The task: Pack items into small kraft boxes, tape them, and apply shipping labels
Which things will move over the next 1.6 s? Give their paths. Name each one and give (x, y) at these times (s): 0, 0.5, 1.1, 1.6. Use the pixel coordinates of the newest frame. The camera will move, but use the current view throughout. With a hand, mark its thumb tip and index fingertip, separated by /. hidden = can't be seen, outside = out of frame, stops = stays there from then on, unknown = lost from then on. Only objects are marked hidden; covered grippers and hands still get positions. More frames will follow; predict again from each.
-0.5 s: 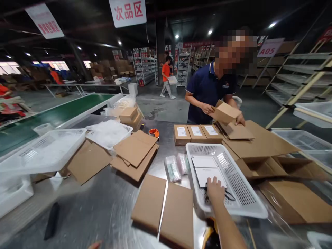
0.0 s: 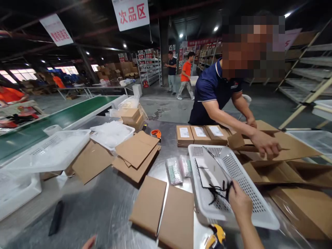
pink Chanel paper bag: (218, 173) outside outside outside
right hand: (231, 189)/(228, 183) outside outside outside

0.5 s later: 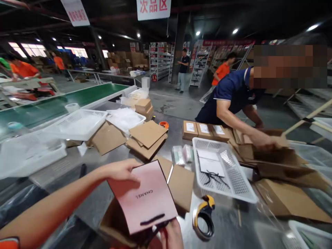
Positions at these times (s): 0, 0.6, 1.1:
small kraft box: (118, 223) (129, 224) (129, 222)
pink Chanel paper bag: (143, 196) (135, 225) (135, 223)
left hand: (144, 181)/(145, 178) (124, 218)/(132, 222) (129, 214)/(133, 214)
right hand: (165, 212)/(160, 209) (153, 219)/(155, 207) (153, 219)/(154, 209)

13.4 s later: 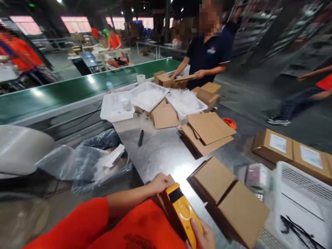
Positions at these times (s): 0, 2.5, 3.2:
yellow tape dispenser: (184, 213) outside outside
small kraft box: hidden (176, 208) (166, 189)
right hand: (191, 218)/(186, 226) outside outside

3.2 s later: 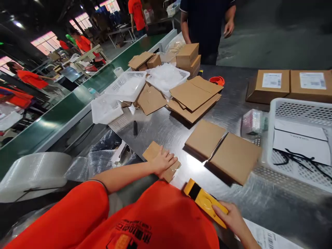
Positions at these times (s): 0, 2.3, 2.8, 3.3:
yellow tape dispenser: (206, 203) (286, 175) stops
small kraft box: (161, 161) (178, 133) (177, 134) (177, 136)
small kraft box: (205, 140) (205, 140) (205, 151) (198, 146)
small kraft box: (235, 158) (235, 157) (238, 161) (228, 157)
left hand: (165, 177)/(177, 158) (180, 128)/(179, 130) unknown
right hand: (209, 204)/(214, 213) (244, 163)/(263, 172) (236, 161)/(252, 165) (228, 155)/(244, 160)

